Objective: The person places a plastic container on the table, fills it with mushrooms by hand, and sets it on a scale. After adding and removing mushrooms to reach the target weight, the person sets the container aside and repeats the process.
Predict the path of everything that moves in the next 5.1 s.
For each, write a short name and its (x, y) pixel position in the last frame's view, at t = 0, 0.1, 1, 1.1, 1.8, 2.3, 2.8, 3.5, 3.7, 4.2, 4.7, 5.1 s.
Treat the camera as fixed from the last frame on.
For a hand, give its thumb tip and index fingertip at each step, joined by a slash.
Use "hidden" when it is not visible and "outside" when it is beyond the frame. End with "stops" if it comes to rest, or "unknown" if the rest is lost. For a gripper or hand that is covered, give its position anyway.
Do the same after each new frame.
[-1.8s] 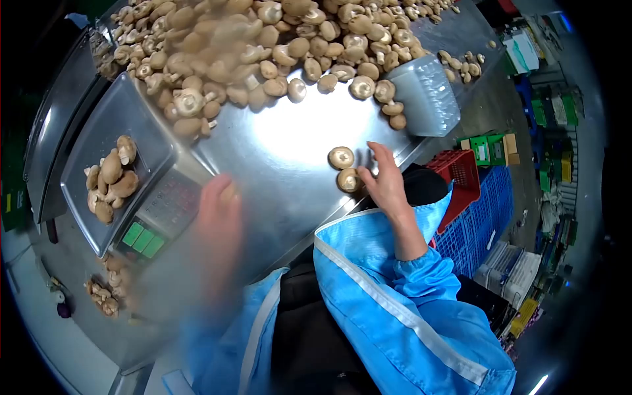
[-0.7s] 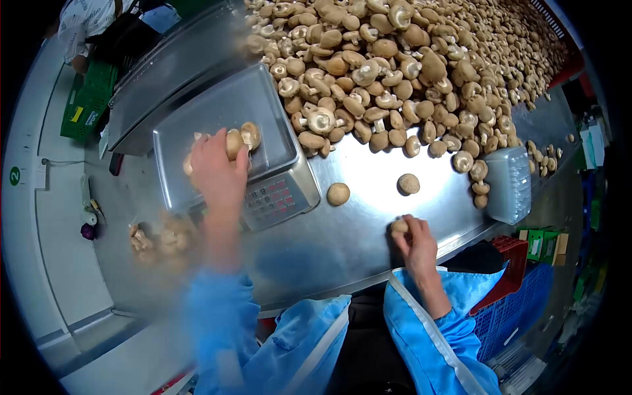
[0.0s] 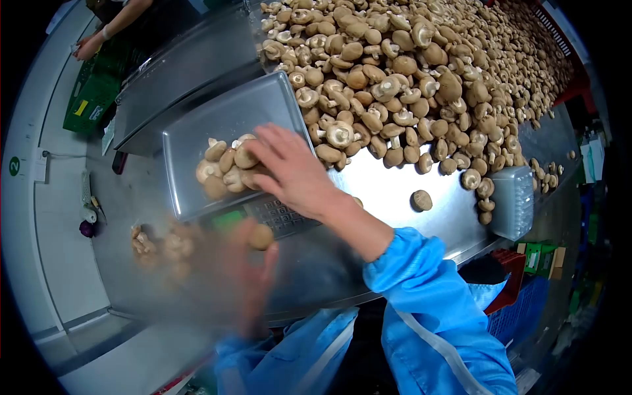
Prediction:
clear plastic container: hidden hidden hidden hidden (407, 249) (411, 177) (407, 156) (298, 158) (267, 154) (259, 155) stops
brown mushroom: (260, 236) (294, 237) (448, 202) (448, 202) (448, 202) hidden hidden hidden hidden hidden hidden hidden
brown mushroom with thick white stem: hidden hidden hidden hidden hidden hidden hidden (411, 201) (411, 201) (373, 218) (228, 204) (229, 170)
left hand: (268, 247)/(251, 224) (306, 248)/(291, 224) (397, 205)/(392, 174) (395, 210)/(389, 178) (359, 238)/(359, 233) (376, 168)/(376, 163) (376, 169)/(373, 157) (250, 183)/(251, 163) (231, 180)/(227, 162) (302, 217)/(311, 204) (204, 200)/(228, 181) (253, 155)/(236, 123)
right hand: (260, 177)/(253, 143) (305, 175)/(303, 140) (511, 225)/(535, 212) (511, 227)/(534, 213) (443, 250)/(422, 246) (431, 170)/(425, 169) (437, 169)/(431, 158) (352, 161)/(345, 146) (325, 164)/(325, 146) (369, 215)/(364, 201) (403, 194)/(413, 169) (409, 197)/(418, 169)

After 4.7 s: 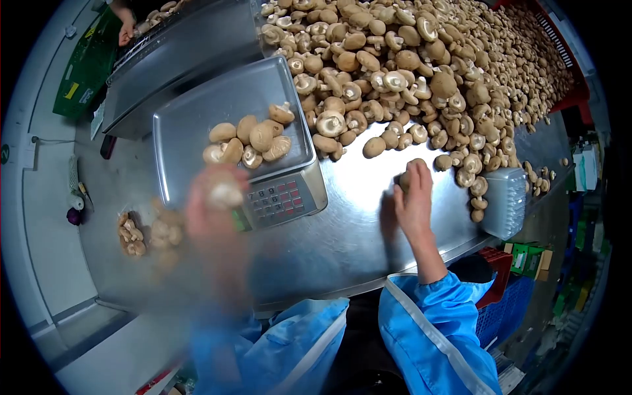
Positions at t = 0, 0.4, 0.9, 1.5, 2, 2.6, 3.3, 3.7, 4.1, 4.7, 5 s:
brown mushroom with thick white stem: (223, 192) (224, 155) (226, 122) (238, 86) (228, 116) (233, 127) (243, 134) (243, 134) hidden hidden hidden
small brown mushroom: (415, 165) (415, 165) (415, 165) (416, 163) (296, 123) (291, 131) (291, 131) hidden hidden hidden hidden
left hand: (195, 187)/(221, 166) (248, 140)/(231, 106) (204, 124)/(199, 102) (237, 80)/(227, 59) (226, 109)/(216, 90) (226, 141)/(216, 133) (223, 175)/(211, 152) (312, 216)/(318, 202) (376, 245)/(385, 225) (413, 222)/(413, 228) (411, 234)/(412, 231)
right hand: (398, 187)/(410, 163) (403, 191)/(414, 164) (405, 182)/(414, 165) (415, 164)/(422, 158) (303, 141)/(310, 109) (292, 158)/(300, 118) (424, 177)/(447, 146) (501, 220)/(525, 206) (506, 223)/(527, 212) (479, 233)/(475, 224) (474, 206)/(475, 205)

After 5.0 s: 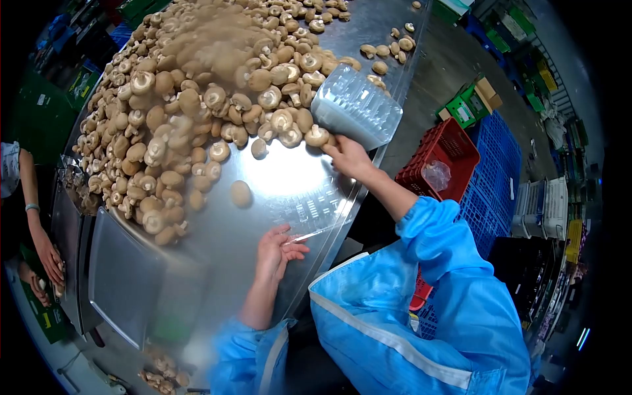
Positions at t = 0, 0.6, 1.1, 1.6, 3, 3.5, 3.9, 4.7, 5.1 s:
clear plastic container: (314, 204) (293, 167) (268, 128) (267, 149) (122, 287) (115, 293) (123, 282) stops
small brown mushroom: hidden hidden hidden hidden (224, 178) (224, 178) (224, 178) (227, 170) (150, 322)
left hand: (284, 233)/(288, 226) (272, 189)/(272, 180) (247, 151)/(245, 145) (251, 183)/(243, 170) (111, 325)/(103, 322) (109, 306)/(91, 296) (125, 294)/(109, 280) (204, 279)/(205, 266) (148, 324)/(137, 313)
right hand: (324, 147)/(330, 142) (327, 150)/(322, 142) (305, 120)/(301, 112) (314, 151)/(308, 137) (149, 272)/(138, 243) (119, 281)/(97, 259) (126, 282)/(113, 262) (222, 177)/(220, 165) (180, 312)/(158, 294)

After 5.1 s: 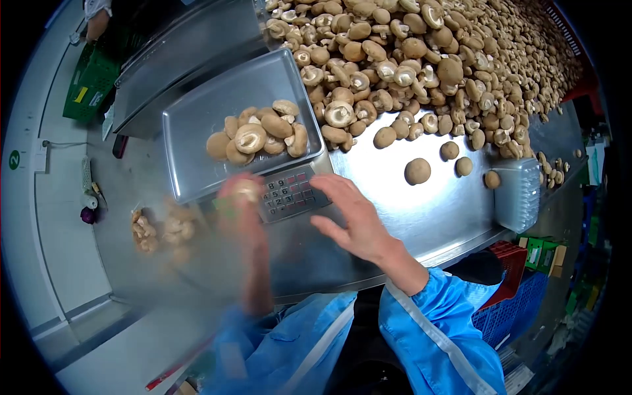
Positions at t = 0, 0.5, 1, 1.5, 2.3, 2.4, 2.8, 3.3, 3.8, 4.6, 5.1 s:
clear plastic container: hidden hidden hidden hidden (417, 234) (398, 223) (393, 150) (399, 116) (406, 164) (261, 129) (256, 130)
small brown mushroom: (245, 193) (221, 164) (221, 164) (221, 164) hidden hidden hidden hidden hidden hidden hidden
large brown mushroom: hidden hidden hidden hidden hidden hidden hidden (393, 108) (405, 178) (224, 161) (218, 179)
left hand: (247, 195)/(239, 172) (239, 182)/(200, 160) (336, 230)/(339, 214) (384, 239)/(389, 230) (376, 223)/(377, 215) (369, 224)/(367, 214) (365, 155)/(361, 150) (370, 132)/(367, 122) (377, 189)/(359, 151) (218, 162)/(218, 146) (235, 191)/(219, 178)
right hand: (319, 219)/(316, 184) (384, 216)/(382, 200) (529, 202)/(541, 200) (514, 210)/(541, 198) (435, 227)/(432, 213) (429, 230)/(427, 215) (424, 168)/(419, 154) (426, 134)/(422, 127) (437, 180)/(432, 169) (313, 141)/(321, 117) (312, 195)/(311, 169)

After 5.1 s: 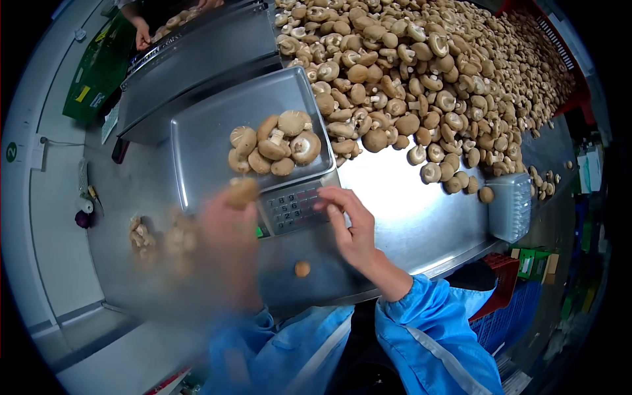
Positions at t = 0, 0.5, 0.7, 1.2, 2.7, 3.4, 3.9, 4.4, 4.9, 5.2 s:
large brown mushroom: (241, 192) (407, 205) (389, 190) (389, 190) hidden hidden hidden hidden hidden hidden
bunch of brown mushrooms: hidden hidden hidden (347, 123) (333, 121) (369, 150) (344, 136) (407, 159) (422, 189) (422, 189)
left hand: (249, 204)/(234, 190) (267, 220)/(259, 196) (220, 194)/(192, 160) (284, 164)/(262, 123) (381, 178)/(350, 150) (401, 204)/(387, 172) (388, 173)/(343, 153) (412, 196)/(379, 163) (426, 226)/(430, 192) (399, 263)/(404, 234)
right hand: (327, 209)/(326, 185) (405, 209)/(412, 181) (389, 205)/(399, 172) (277, 166)/(283, 122) (309, 81)/(308, 65) (405, 134)/(392, 116) (319, 107)/(316, 90) (382, 171)/(380, 163) (491, 183)/(504, 159) (511, 196)/(525, 181)

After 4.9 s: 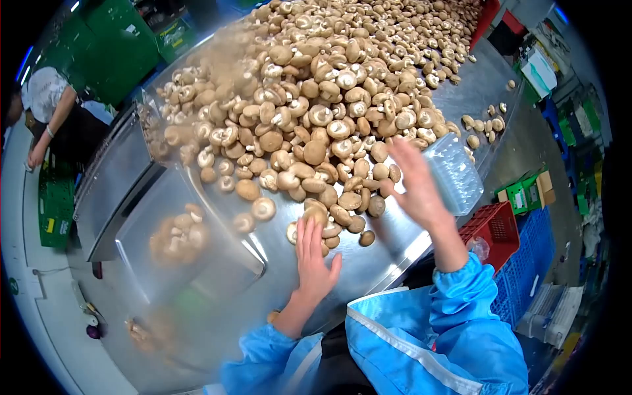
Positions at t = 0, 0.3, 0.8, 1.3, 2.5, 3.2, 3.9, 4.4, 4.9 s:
clear plastic container: hidden hidden hidden hidden hidden (342, 292) (328, 257) (320, 203) (310, 253)
bunch of brown mushrooms: (334, 209) (334, 209) (334, 209) (334, 209) (334, 209) (334, 209) (334, 209) (321, 193) (311, 252)
left hand: (338, 254)/(320, 224) (338, 292)/(326, 266) (306, 328)/(304, 312) (280, 340)/(275, 331) (300, 275)/(297, 264) (306, 282)/(306, 265) (293, 260)/(292, 253) (294, 216)/(295, 205) (288, 278)/(281, 258)
right hand: (389, 180)/(391, 146) (435, 171)/(446, 145) (440, 173)/(466, 150) (445, 179)/(470, 158) (455, 197)/(482, 179) (364, 306)/(344, 293) (355, 263)/(354, 245) (356, 207)/(352, 196) (347, 249)/(341, 237)

